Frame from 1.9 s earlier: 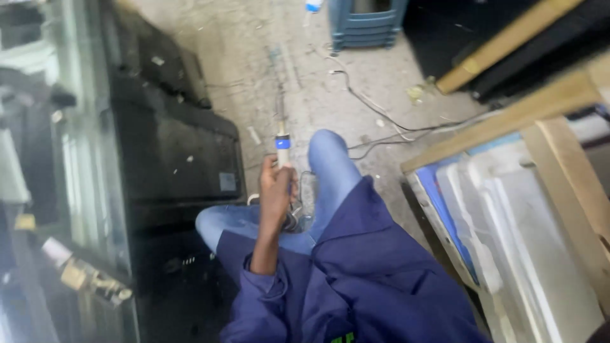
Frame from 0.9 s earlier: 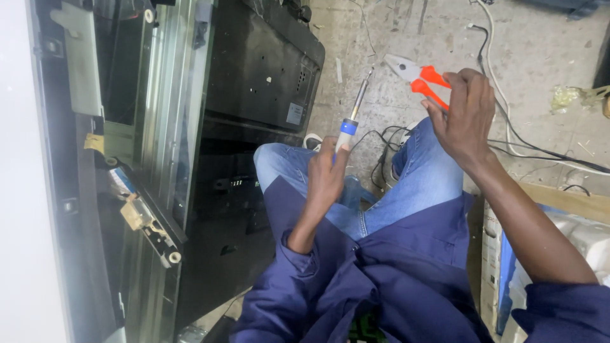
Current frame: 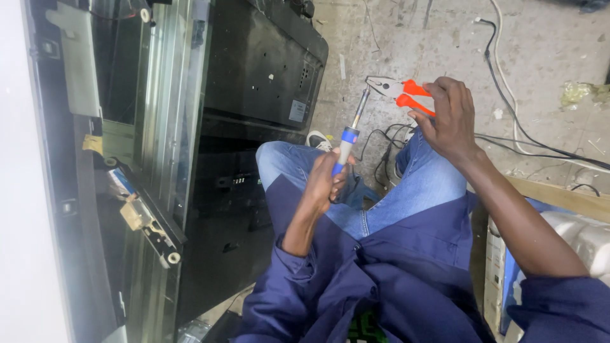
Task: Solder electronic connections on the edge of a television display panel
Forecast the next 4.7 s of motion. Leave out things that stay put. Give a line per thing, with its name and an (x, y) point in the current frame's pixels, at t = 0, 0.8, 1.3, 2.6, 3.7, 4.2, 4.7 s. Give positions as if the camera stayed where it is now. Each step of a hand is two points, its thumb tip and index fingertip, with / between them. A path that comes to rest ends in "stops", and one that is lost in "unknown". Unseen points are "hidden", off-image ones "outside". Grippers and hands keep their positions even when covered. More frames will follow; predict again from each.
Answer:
soldering iron with blue and grey handle: (350, 136) (344, 142) (338, 137) (343, 143) (304, 158) (367, 150) (424, 233)
orange-handled pliers: (406, 94) (404, 95) (402, 95) (410, 95) (578, 156) hidden hidden
left hand: (338, 150)/(354, 162) (329, 154)/(341, 166) (334, 154)/(340, 159) (338, 166)/(332, 158) (311, 183)/(299, 176) (365, 181)/(368, 175) (411, 262)/(420, 245)
right hand: (406, 112)/(424, 84) (405, 113)/(420, 87) (402, 112)/(418, 87) (416, 108)/(428, 84) (568, 185)/outside unknown

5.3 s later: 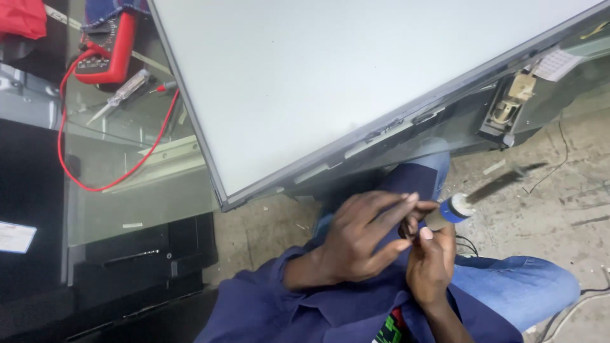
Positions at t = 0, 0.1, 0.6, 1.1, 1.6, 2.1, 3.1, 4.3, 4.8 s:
soldering iron with blue and grey handle: (455, 211) (420, 194) (378, 210) (378, 214) (376, 215) (374, 216) (370, 218) (366, 219) (365, 219)
white television display panel: (338, 62) (338, 62) (285, 92) (284, 95) (284, 95) (285, 96) stops
left hand: (408, 242)/(411, 197) (324, 261)/(334, 235) (150, 279)/(135, 213) (153, 273)/(144, 209) stops
right hand: (424, 232)/(420, 204) (402, 221)/(403, 194) (374, 227)/(383, 199) (375, 229)/(387, 202) (373, 230)/(382, 202) (372, 230)/(380, 204) (368, 232)/(377, 205) (363, 235)/(371, 208) (362, 234)/(370, 207)

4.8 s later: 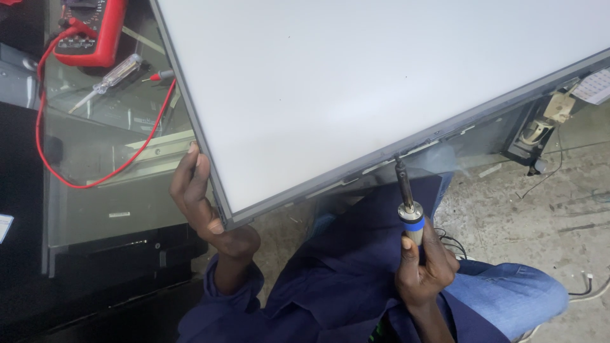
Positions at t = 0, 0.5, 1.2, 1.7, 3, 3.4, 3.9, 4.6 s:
soldering iron with blue and grey handle: (413, 220) (422, 215) (429, 226) (477, 238) (485, 243) (484, 246) (482, 240) (483, 240)
white television display panel: (341, 79) (342, 80) (339, 75) (337, 68) (340, 65) stops
left hand: (210, 227)/(207, 155) (213, 226)/(208, 156) (211, 225)/(206, 154) (220, 216)/(220, 149) (229, 215)/(222, 151) stops
right hand: (407, 234)/(420, 209) (414, 230)/(425, 203) (422, 239)/(442, 215) (479, 257)/(497, 237) (485, 269)/(507, 244) (480, 278)/(494, 249) (482, 263)/(500, 240) (486, 263)/(503, 243)

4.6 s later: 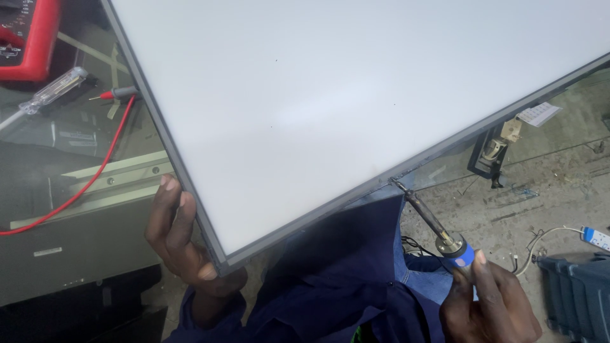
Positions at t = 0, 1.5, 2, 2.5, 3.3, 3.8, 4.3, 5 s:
soldering iron with blue and grey handle: (457, 253) (463, 249) (467, 244) (467, 239) (463, 245) (455, 250) (461, 248) (461, 244)
right hand: (462, 275)/(476, 256) (466, 267)/(484, 248) (470, 260)/(489, 243) (470, 252)/(490, 238) (466, 260)/(484, 243) (460, 262)/(477, 248) (466, 270)/(484, 248) (465, 268)/(481, 246)

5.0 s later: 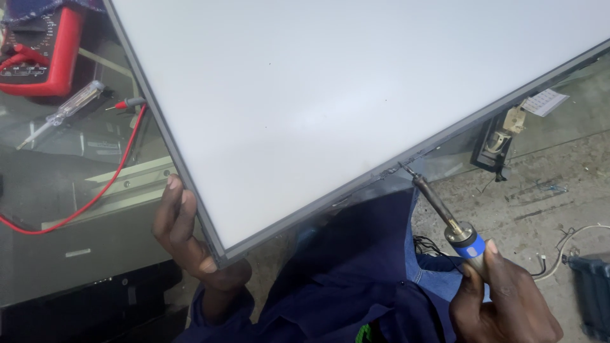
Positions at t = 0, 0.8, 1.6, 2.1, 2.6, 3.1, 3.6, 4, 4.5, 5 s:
soldering iron with blue and grey handle: (468, 244) (456, 246) (451, 247) (458, 243) (433, 252) (410, 236) (389, 229) (385, 228) (382, 228) (380, 228)
white television display panel: (322, 92) (323, 91) (321, 92) (321, 92) (321, 92) (321, 109) (325, 111) (322, 114) (317, 119) (315, 120)
left hand: (203, 268)/(194, 193) (200, 264)/(189, 192) (198, 275)/(186, 197) (195, 274)/(188, 195) (195, 275)/(184, 196) (256, 253)/(200, 216) (263, 262)/(217, 207) (265, 263)/(214, 208) (258, 248)/(208, 211) (252, 239)/(207, 215)
right hand: (473, 268)/(489, 245) (463, 268)/(480, 244) (456, 266)/(474, 246) (464, 261)/(479, 244) (438, 264)/(454, 246) (418, 252)/(409, 231) (394, 242)/(376, 233) (388, 241)/(371, 231) (383, 243)/(366, 231) (381, 241)/(364, 231)

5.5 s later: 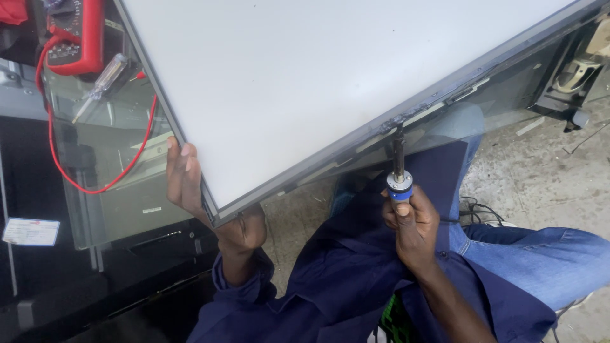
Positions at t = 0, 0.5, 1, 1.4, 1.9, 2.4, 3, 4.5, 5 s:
soldering iron with blue and grey handle: (400, 190) (399, 188) (399, 188) (400, 191) (403, 187) (401, 187) (394, 190) (384, 198) (398, 193)
right hand: (401, 203)/(383, 193) (399, 202)/(383, 191) (398, 202)/(382, 191) (402, 205)/(383, 193) (403, 200)/(385, 190) (400, 201)/(384, 190) (395, 206)/(379, 192) (386, 214)/(377, 197) (397, 208)/(388, 200)

